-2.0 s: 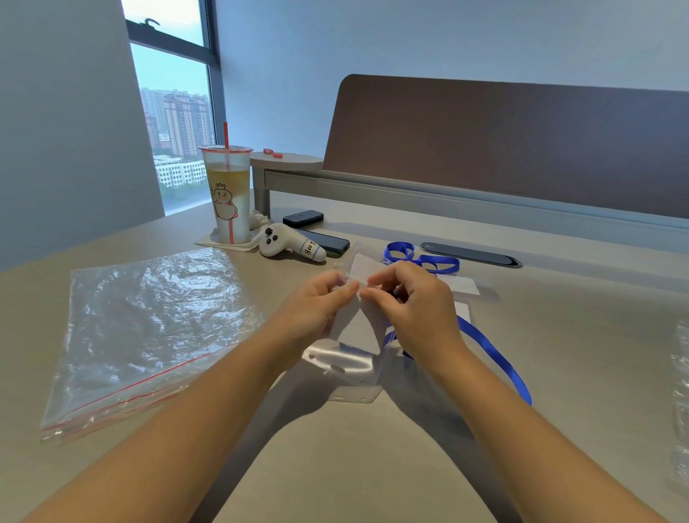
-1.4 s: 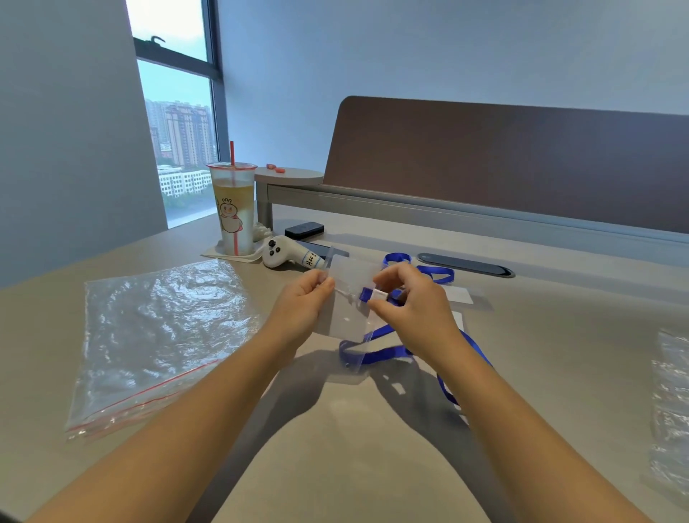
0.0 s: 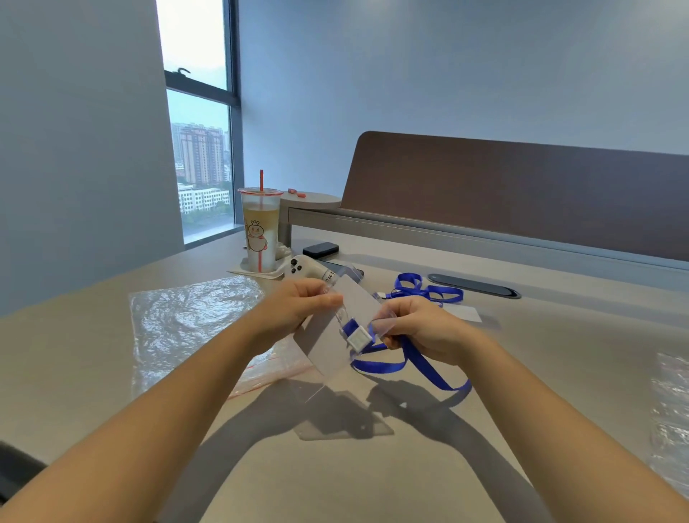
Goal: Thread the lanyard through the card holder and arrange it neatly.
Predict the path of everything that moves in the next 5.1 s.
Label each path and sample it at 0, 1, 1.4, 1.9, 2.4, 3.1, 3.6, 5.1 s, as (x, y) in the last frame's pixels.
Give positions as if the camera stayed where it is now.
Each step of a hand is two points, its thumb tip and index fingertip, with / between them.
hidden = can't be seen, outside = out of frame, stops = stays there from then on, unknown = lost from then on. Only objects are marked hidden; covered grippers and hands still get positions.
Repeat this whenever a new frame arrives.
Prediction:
clear card holder with white card: (336, 329) (351, 373) (348, 367) (343, 326) (345, 323) (341, 319) (353, 365) (347, 321)
blue lanyard with white clip: (409, 358) (416, 344) (408, 343) (420, 363) (419, 372) (392, 346) (387, 358) (362, 305)
left hand: (341, 290)/(338, 304) (371, 344)/(360, 350) (373, 344)/(379, 323) (347, 288)/(344, 283) (339, 282)/(339, 281) (334, 279)/(343, 279) (373, 332)/(384, 332) (349, 285)/(352, 271)
right hand: (369, 328)/(366, 331) (385, 309)/(383, 313) (375, 307)/(370, 302) (379, 293)/(374, 296) (382, 308)/(388, 309) (373, 330)/(372, 336) (377, 315)/(381, 320) (362, 303)/(383, 290)

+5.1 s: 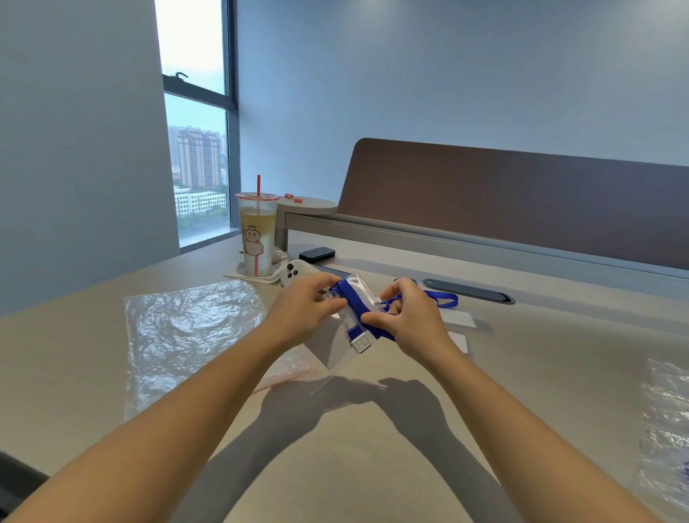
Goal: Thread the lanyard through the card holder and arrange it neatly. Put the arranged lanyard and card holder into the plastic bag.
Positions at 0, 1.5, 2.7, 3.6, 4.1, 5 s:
clear card holder with white card: (342, 326) (322, 323) (258, 299) (252, 319) (256, 342) (230, 342)
blue lanyard with white clip: (357, 311) (337, 324) (284, 303) (259, 305) (253, 311) (238, 310)
clear zip plastic bag: (194, 334) (194, 334) (174, 361) (154, 363) (177, 371) (154, 348)
left hand: (345, 290)/(348, 277) (224, 373)/(220, 352) (161, 356)/(189, 317) (214, 305)/(216, 282) (233, 292)/(235, 285) (177, 235)/(184, 235)
right hand: (357, 308)/(378, 295) (328, 329)/(328, 320) (270, 312)/(269, 297) (263, 314)/(252, 280) (257, 291)/(241, 278) (248, 286)/(268, 279)

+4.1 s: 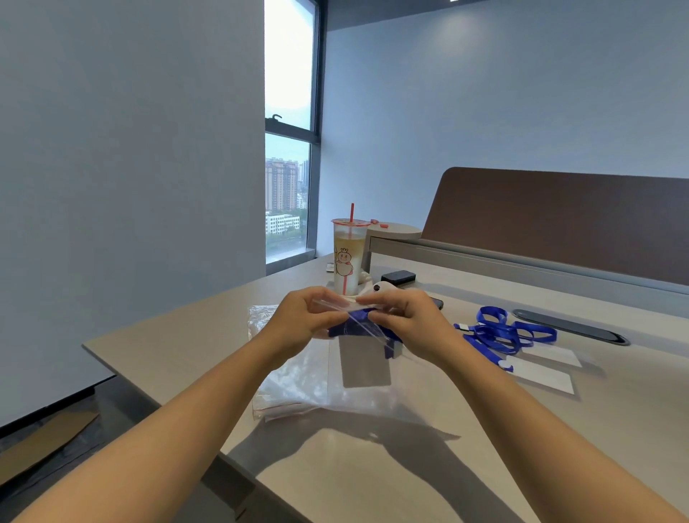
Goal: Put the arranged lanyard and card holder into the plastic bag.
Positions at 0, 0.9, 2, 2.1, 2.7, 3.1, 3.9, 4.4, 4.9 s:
clear card holder with white card: (364, 354) (344, 351) (331, 349) (329, 349) (360, 353) (508, 436) outside outside outside
blue lanyard with white clip: (362, 326) (351, 323) (330, 323) (327, 322) (360, 326) (515, 387) outside outside outside
clear zip plastic bag: (328, 367) (320, 345) (321, 320) (318, 321) (348, 310) (479, 333) outside outside outside
left hand: (346, 307)/(349, 301) (307, 257)/(311, 257) (279, 283)/(281, 290) (277, 279)/(279, 286) (288, 273)/(289, 268) (399, 266)/(405, 245) outside outside outside
right hand: (367, 308)/(352, 296) (361, 303)/(380, 297) (385, 263)/(395, 257) (371, 288)/(374, 288) (430, 263)/(422, 269) (586, 265)/(572, 240) outside outside outside

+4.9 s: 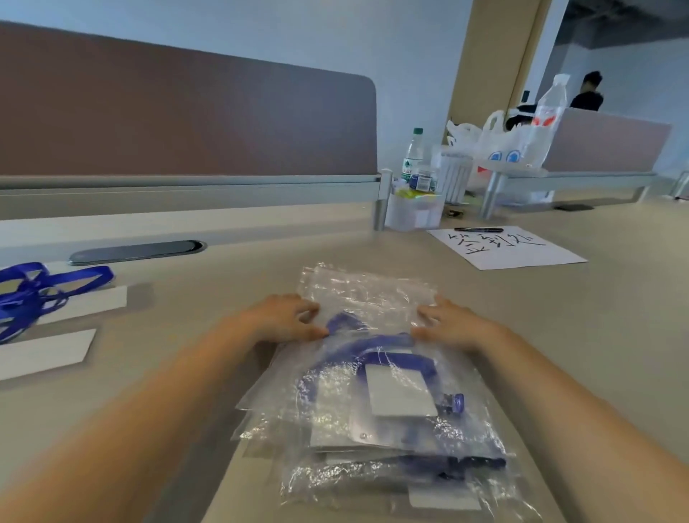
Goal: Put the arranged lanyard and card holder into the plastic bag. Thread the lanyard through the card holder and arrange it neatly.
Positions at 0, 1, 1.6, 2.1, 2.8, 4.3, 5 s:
clear card holder with white card: (398, 388) (351, 378) hidden hidden hidden hidden hidden
blue lanyard with white clip: (382, 350) (346, 356) hidden hidden hidden hidden hidden
clear zip plastic bag: (382, 372) (326, 328) stops
clear card holder with white card: (43, 355) (43, 355) (61, 370) (52, 377) (43, 366) outside outside
blue lanyard with white clip: (43, 289) (43, 289) (43, 289) (43, 289) (14, 312) outside outside
left hand: (329, 329)/(319, 302) outside outside outside outside outside outside
right hand: (407, 329)/(417, 313) (51, 387)/(72, 338) (48, 367)/(85, 341) (39, 372)/(74, 344) (23, 362)/(60, 325) outside outside

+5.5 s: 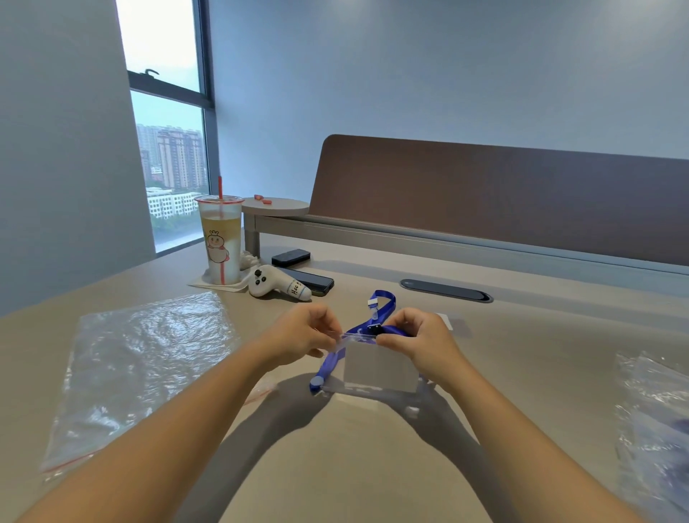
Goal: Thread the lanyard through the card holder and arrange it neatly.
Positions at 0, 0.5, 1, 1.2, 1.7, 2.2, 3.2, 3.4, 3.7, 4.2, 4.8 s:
clear card holder with white card: (377, 367) (352, 351) (341, 359) (334, 350) (338, 341) (362, 338) (334, 322) (327, 322) (315, 326) (327, 374) (331, 402)
blue lanyard with white clip: (379, 330) (405, 358) (385, 358) (391, 360) (399, 379) (401, 376) (379, 362) (380, 360) (377, 358) (378, 367) (376, 359)
left hand: (336, 340)/(342, 334) (319, 335)/(319, 332) (337, 343)/(341, 338) (329, 334)/(329, 336) (332, 327)/(331, 321) (361, 319)/(361, 319) (321, 295)/(329, 296) (315, 289)/(324, 287) (307, 288)/(313, 288) (336, 328)/(358, 319) (354, 372)/(353, 364)
right hand: (371, 332)/(378, 327) (392, 307)/(392, 307) (360, 306)/(365, 305) (385, 299)/(387, 296) (389, 311)/(383, 306) (387, 305)/(390, 300) (368, 333)/(361, 330) (364, 332)/(360, 333) (374, 327)/(354, 324) (361, 336)/(355, 334) (352, 333)/(352, 333)

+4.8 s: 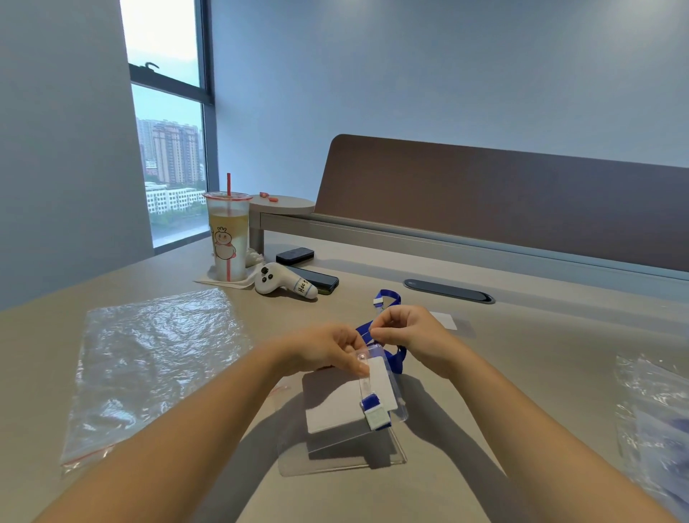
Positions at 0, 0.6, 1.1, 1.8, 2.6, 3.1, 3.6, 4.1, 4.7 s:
clear card holder with white card: (347, 397) (311, 343) (299, 320) (321, 334) (340, 389) (337, 343) (335, 340) (341, 340) (288, 326)
blue lanyard with white clip: (390, 356) (395, 352) (370, 349) (376, 363) (372, 359) (363, 324) (363, 326) (361, 324) (309, 320)
left hand: (368, 368)/(369, 360) (331, 312)/(329, 318) (301, 280)/(310, 286) (317, 298)/(331, 298) (362, 355)/(373, 342) (349, 303)/(348, 298) (351, 299)/(352, 294) (355, 301)/(360, 292) (208, 366)/(197, 338)
right hand: (367, 330)/(367, 330) (360, 297)/(365, 306) (355, 291)/(352, 305) (366, 331)/(358, 339) (365, 315)/(366, 316) (366, 310)/(364, 308) (362, 322)/(358, 324) (357, 336)/(349, 331) (308, 329)/(301, 320)

